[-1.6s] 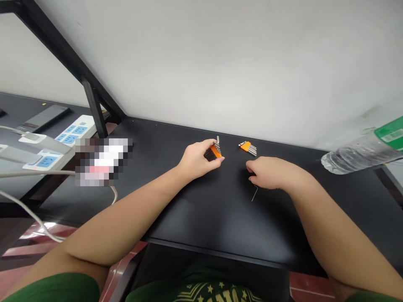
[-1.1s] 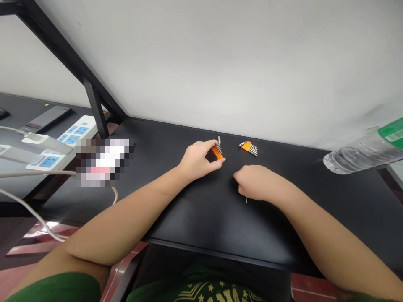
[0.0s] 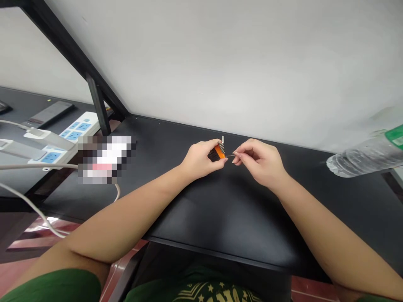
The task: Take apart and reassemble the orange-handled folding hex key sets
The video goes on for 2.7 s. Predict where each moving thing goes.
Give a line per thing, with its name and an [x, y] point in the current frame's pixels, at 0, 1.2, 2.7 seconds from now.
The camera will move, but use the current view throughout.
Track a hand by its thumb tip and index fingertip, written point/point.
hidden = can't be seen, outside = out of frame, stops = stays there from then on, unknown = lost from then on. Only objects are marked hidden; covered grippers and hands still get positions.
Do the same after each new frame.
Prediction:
orange hex key holder: [220, 152] [220, 154] [226, 157]
left hand: [225, 159]/[223, 148] [225, 161]/[224, 154] [227, 163]/[229, 164]
right hand: [240, 153]/[238, 156] [226, 160]/[227, 160] [229, 149]/[223, 146]

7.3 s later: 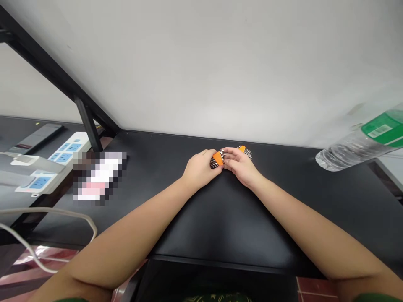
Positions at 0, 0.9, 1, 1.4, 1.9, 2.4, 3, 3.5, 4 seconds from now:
orange hex key holder: [218, 159] [213, 157] [214, 157] [224, 162] [223, 168] [214, 165] [209, 154] [208, 156] [213, 162]
bunch of silver hex keys: [215, 162] [211, 159] [211, 159] [222, 167] [220, 171] [227, 159] [222, 165] [225, 179] [225, 179]
left hand: [219, 165]/[218, 153] [217, 165]/[214, 154] [217, 164]/[214, 154] [227, 170]/[226, 162] [224, 172]/[220, 166] [217, 172]/[212, 165] [212, 162]/[210, 151] [210, 165]/[209, 153] [215, 171]/[215, 161]
right hand: [223, 160]/[222, 151] [223, 163]/[223, 162] [223, 163]/[223, 161] [219, 161]/[220, 152] [225, 157]/[223, 161] [234, 149]/[233, 156] [227, 158]/[225, 159] [231, 150]/[229, 152] [229, 151]/[230, 154]

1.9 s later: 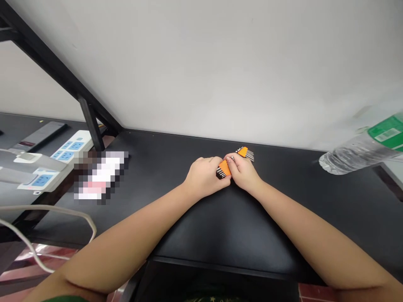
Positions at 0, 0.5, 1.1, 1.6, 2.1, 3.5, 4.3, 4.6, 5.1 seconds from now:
orange hex key holder: [225, 169] [216, 166] [211, 154] [210, 156] [215, 163] [212, 160] [212, 158] [213, 159] [218, 167]
bunch of silver hex keys: [222, 172] [229, 160] [224, 166] [226, 180] stops
largest silver hex key: hidden hidden hidden [227, 157] [226, 158] [216, 151] [215, 148] [215, 149] [221, 157]
left hand: [225, 173]/[222, 166] [218, 173]/[214, 166] [214, 162]/[212, 151] [212, 166]/[211, 154] [216, 172]/[217, 162] [215, 167]/[217, 160] [214, 166]/[215, 153] [215, 166]/[216, 154] [220, 174]/[219, 167]
right hand: [228, 158]/[225, 161] [237, 150]/[235, 157] [229, 159]/[227, 160] [234, 151]/[231, 153] [232, 151]/[232, 155] [230, 161]/[224, 159] [230, 160]/[231, 162] [231, 158]/[231, 163] [231, 161]/[226, 165]

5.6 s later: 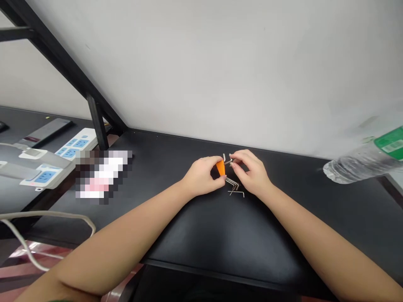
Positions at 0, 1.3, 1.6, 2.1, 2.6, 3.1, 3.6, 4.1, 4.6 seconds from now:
orange hex key holder: [221, 168] [217, 161] [217, 161] [217, 161] [218, 164] [218, 166] [221, 171] stops
largest silver hex key: [224, 158] [218, 149] [218, 150] [219, 150] [220, 153] [221, 154] [225, 159] stops
large silver hex key: [229, 162] [219, 153] [220, 153] [220, 155] [222, 156] [222, 158] hidden hidden hidden
medium silver hex key: hidden [227, 178] [228, 178] [229, 180] [227, 163] stops
left hand: [224, 175]/[224, 165] [220, 168]/[219, 155] [221, 169]/[220, 156] [220, 170]/[220, 158] [220, 172]/[222, 161] [221, 175]/[222, 162] [223, 179]/[226, 168] [222, 177]/[223, 166] [224, 178]/[225, 165]
right hand: [235, 163]/[230, 158] [235, 179]/[235, 179] [237, 181]/[236, 182] [238, 185]/[238, 184] [235, 165]/[232, 168] [239, 168]/[233, 173] [233, 173]/[225, 174] [234, 166]/[228, 166] [234, 166]/[233, 169]

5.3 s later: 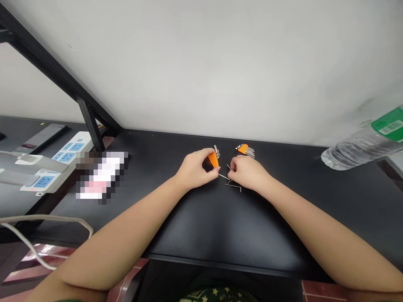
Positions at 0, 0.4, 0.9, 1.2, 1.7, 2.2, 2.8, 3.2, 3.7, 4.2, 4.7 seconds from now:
orange hex key holder: [214, 159] [212, 157] [213, 159] [214, 160] [215, 160] [216, 164] [204, 150] [205, 151] [211, 157] [212, 158] [213, 160]
largest silver hex key: [215, 148] [213, 146] [216, 147] [216, 149] [216, 148] [219, 152] [205, 139] [206, 139] [214, 146] [215, 146] [217, 149]
medium silver hex key: [229, 168] [227, 160] [221, 161] [221, 162] [223, 157] [222, 163] hidden hidden hidden hidden hidden
small silver hex key: [224, 177] [224, 177] [224, 177] [224, 177] [224, 177] [224, 177] [221, 175] [232, 168] [221, 159] stops
left hand: [216, 168]/[216, 155] [216, 166]/[214, 152] [216, 167]/[216, 154] [216, 169]/[217, 156] [218, 169]/[219, 159] [219, 172]/[220, 160] [209, 157]/[206, 145] [210, 158]/[208, 146] [213, 166]/[215, 153] [215, 167]/[216, 155] [216, 169]/[217, 157]
right hand: [234, 171]/[235, 173] [228, 159]/[230, 159] [226, 162]/[221, 164] [231, 161]/[224, 166] [231, 157]/[227, 158] [225, 164]/[223, 167] [228, 177]/[228, 176] [241, 169]/[239, 172] [230, 160]/[223, 161] [233, 161]/[225, 163] [234, 162]/[226, 167]

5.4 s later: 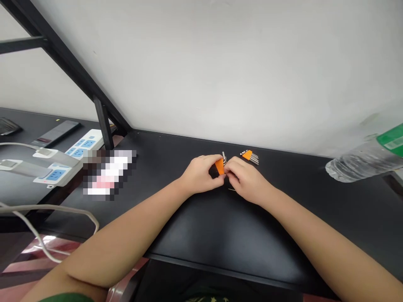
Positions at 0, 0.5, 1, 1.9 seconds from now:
thin silver hex key: [232, 190] [232, 190] [232, 180] [229, 170]
right hand: [231, 174]/[227, 177] [236, 177]/[238, 179] [243, 183]/[241, 186] [243, 170]/[233, 173]

